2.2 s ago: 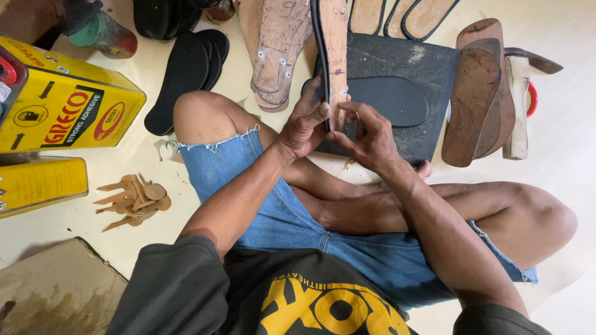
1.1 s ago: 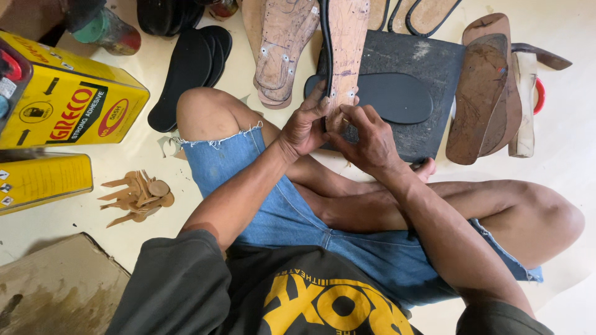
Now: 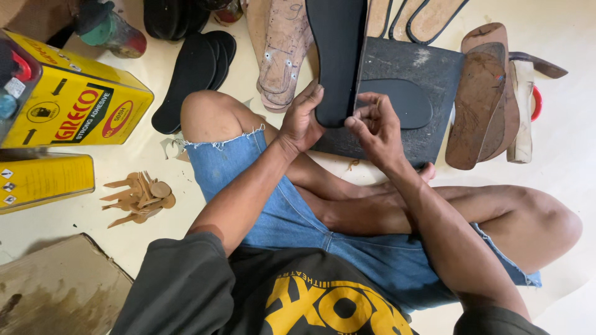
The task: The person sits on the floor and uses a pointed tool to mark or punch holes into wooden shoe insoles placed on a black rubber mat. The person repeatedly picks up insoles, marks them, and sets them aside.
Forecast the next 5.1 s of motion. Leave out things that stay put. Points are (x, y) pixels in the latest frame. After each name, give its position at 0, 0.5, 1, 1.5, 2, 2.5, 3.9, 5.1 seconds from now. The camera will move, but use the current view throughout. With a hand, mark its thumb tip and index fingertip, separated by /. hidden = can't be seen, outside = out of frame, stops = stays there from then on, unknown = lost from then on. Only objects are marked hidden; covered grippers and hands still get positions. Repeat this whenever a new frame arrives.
wooden insole template with holes: (361, 47) (384, 37) (377, 82) (380, 85) (379, 85) (382, 87) (353, 42) (497, 38)
thin pointed marking tool: hidden (390, 94) (382, 95) (384, 96) (385, 94) (391, 95) (361, 83) hidden
black insole: (337, 48) (328, 44) (355, 57) (361, 61) (357, 63) (359, 65) (302, 30) (375, 76)
black insole: (386, 93) (386, 93) (386, 93) (386, 93) (386, 93) (386, 93) (412, 107) (318, 45)
left hand: (323, 85)/(331, 73) (307, 81)/(315, 85) (330, 93)/(333, 108) (336, 95)/(336, 113) (339, 98)/(337, 116) (352, 113)/(353, 116) (327, 84)/(314, 68) (338, 96)/(335, 69)
right hand: (349, 119)/(360, 97) (362, 102)/(385, 84) (358, 105)/(356, 111) (372, 95)/(362, 109) (372, 93)/(367, 110) (377, 96)/(376, 113) (351, 91)/(376, 69) (426, 94)/(441, 92)

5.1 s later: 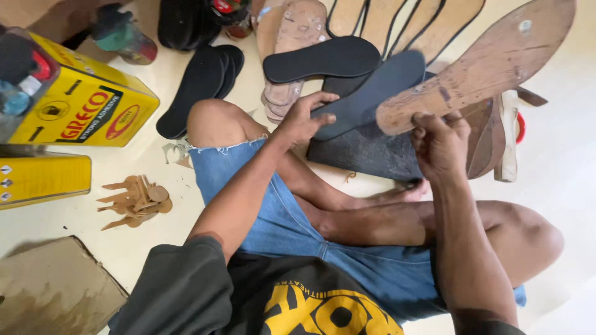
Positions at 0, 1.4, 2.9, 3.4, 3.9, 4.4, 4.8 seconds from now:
wooden insole template with holes: (480, 67) (368, 126) (362, 127) (360, 125) (363, 123) stops
thin pointed marking tool: hidden (419, 122) (388, 116) (369, 118) (351, 119) (386, 120) (370, 137)
left hand: (336, 112)/(335, 87) (325, 139)/(330, 115) (331, 140)/(331, 121) stops
right hand: (417, 114)/(431, 112) (405, 151)/(417, 120) (376, 111)/(376, 116) (355, 114)/(354, 117) (352, 126)/(351, 130) (397, 111)/(393, 117) (377, 134)/(376, 136)

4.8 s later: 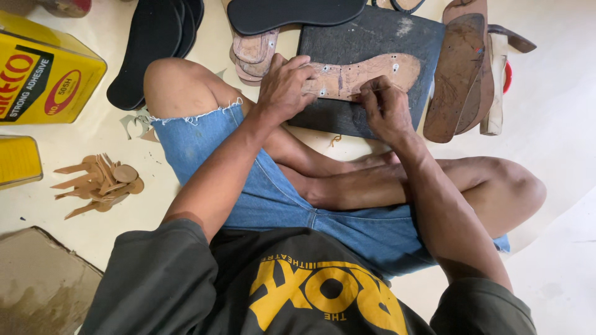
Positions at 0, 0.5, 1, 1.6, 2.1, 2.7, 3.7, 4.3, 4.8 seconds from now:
wooden insole template with holes: (354, 79) (352, 80) (353, 80) (549, 18) outside outside (413, 17) (352, 72) (353, 68)
thin pointed marking tool: (359, 93) (367, 69) (449, 72) (566, 77) (568, 68) (553, 58) (531, 53) (427, 64) (408, 86)
black insole: hidden hidden hidden (361, 76) outside outside outside stops
black insole: (296, 11) (296, 11) (296, 11) (296, 11) (296, 11) (296, 11) (356, 69) hidden hidden
left hand: (316, 96)/(314, 76) (313, 99)/(315, 75) (311, 101)/(314, 72) (302, 72)/(291, 49) (265, 26)/(249, 12) (220, 4)/outside (308, 94)/(298, 39) (309, 92)/(311, 66) (310, 87)/(316, 61)
right hand: (367, 89)/(365, 91) (373, 70)/(370, 70) (402, 48)/(397, 57) (529, 60)/(532, 65) (531, 54)/(530, 57) (522, 44)/(522, 62) (484, 45)/(494, 35) (405, 77)/(409, 58) (402, 98)/(403, 79)

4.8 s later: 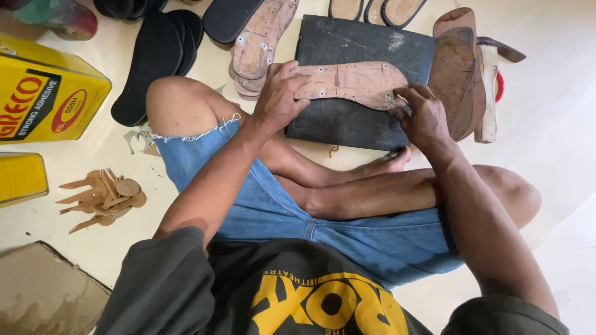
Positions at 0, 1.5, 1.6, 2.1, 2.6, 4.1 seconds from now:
thin pointed marking tool: (400, 98) (403, 99) (404, 99) (399, 106) (395, 98) (333, 69)
left hand: (306, 101)/(310, 76) (317, 99)/(321, 82) (316, 99)/(321, 84) (315, 99)/(321, 84) (315, 99)/(322, 82) (315, 99)/(315, 83)
right hand: (395, 109)/(395, 91) (398, 115)/(405, 112) (395, 116)/(406, 111) (411, 87)/(412, 95) (398, 91)/(394, 97) (345, 66)/(342, 69)

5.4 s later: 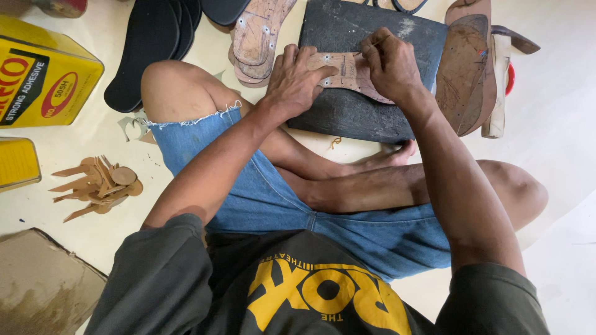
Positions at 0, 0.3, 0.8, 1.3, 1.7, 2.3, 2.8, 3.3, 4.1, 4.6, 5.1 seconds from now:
wooden insole template with holes: (352, 73) (351, 73) (352, 72) (352, 71) (353, 68) (540, 14) outside outside outside outside outside
thin pointed marking tool: (359, 54) hidden hidden hidden hidden (579, 67) outside outside outside stops
black insole: hidden hidden hidden hidden hidden (358, 70) outside outside stops
tan insole with black edge and back: (409, 5) (409, 5) (409, 5) (409, 5) (409, 5) (409, 5) (409, 5) (409, 5) outside outside outside
left hand: (318, 85)/(336, 71) (318, 86)/(336, 70) (319, 86)/(331, 71) (319, 88)/(329, 71) (318, 89)/(333, 70) (327, 94)/(311, 24) (299, 37)/outside (293, 16)/outside outside outside outside
right hand: (368, 45)/(367, 50) (362, 45)/(363, 51) (368, 65)/(367, 76) (360, 78)/(357, 82) (361, 61)/(366, 77) (539, 42)/(542, 43) (576, 43)/(575, 57) (589, 60)/(579, 80) (589, 50)/(589, 62) (587, 47)/(581, 64) (588, 55)/(589, 65)

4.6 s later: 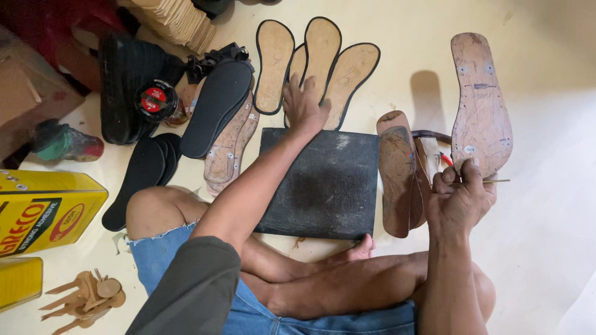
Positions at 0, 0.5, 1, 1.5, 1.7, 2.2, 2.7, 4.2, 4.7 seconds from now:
wooden insole template with holes: (480, 104) (474, 107) (435, 94) (357, 133) (323, 164) (308, 176) stops
thin pointed marking tool: (495, 181) (496, 180) (488, 169) (441, 174) (414, 173) (369, 170) (355, 187) (363, 182) (343, 186)
tan insole with black edge and back: (273, 65) (273, 58) (273, 71) (308, 180) (315, 181) hidden hidden hidden hidden
tan insole with black edge and back: (319, 58) (318, 76) (318, 76) (318, 76) (318, 76) hidden hidden hidden hidden
left hand: (329, 98)/(314, 78) (291, 94)/(273, 60) (256, 83)/(261, 78) (262, 187)/(264, 168) (266, 181)/(262, 158) (272, 200)/(273, 177) (272, 198)/(272, 178) (279, 195)/(286, 183) (278, 196)/(284, 183)
right hand: (470, 158)/(470, 172) (477, 164)/(480, 171) (458, 152)/(472, 153) (411, 161)/(424, 148) (375, 172)/(381, 152) (352, 181)/(358, 165) (346, 196)/(349, 180) (349, 196)/(362, 187) (355, 180)/(355, 185)

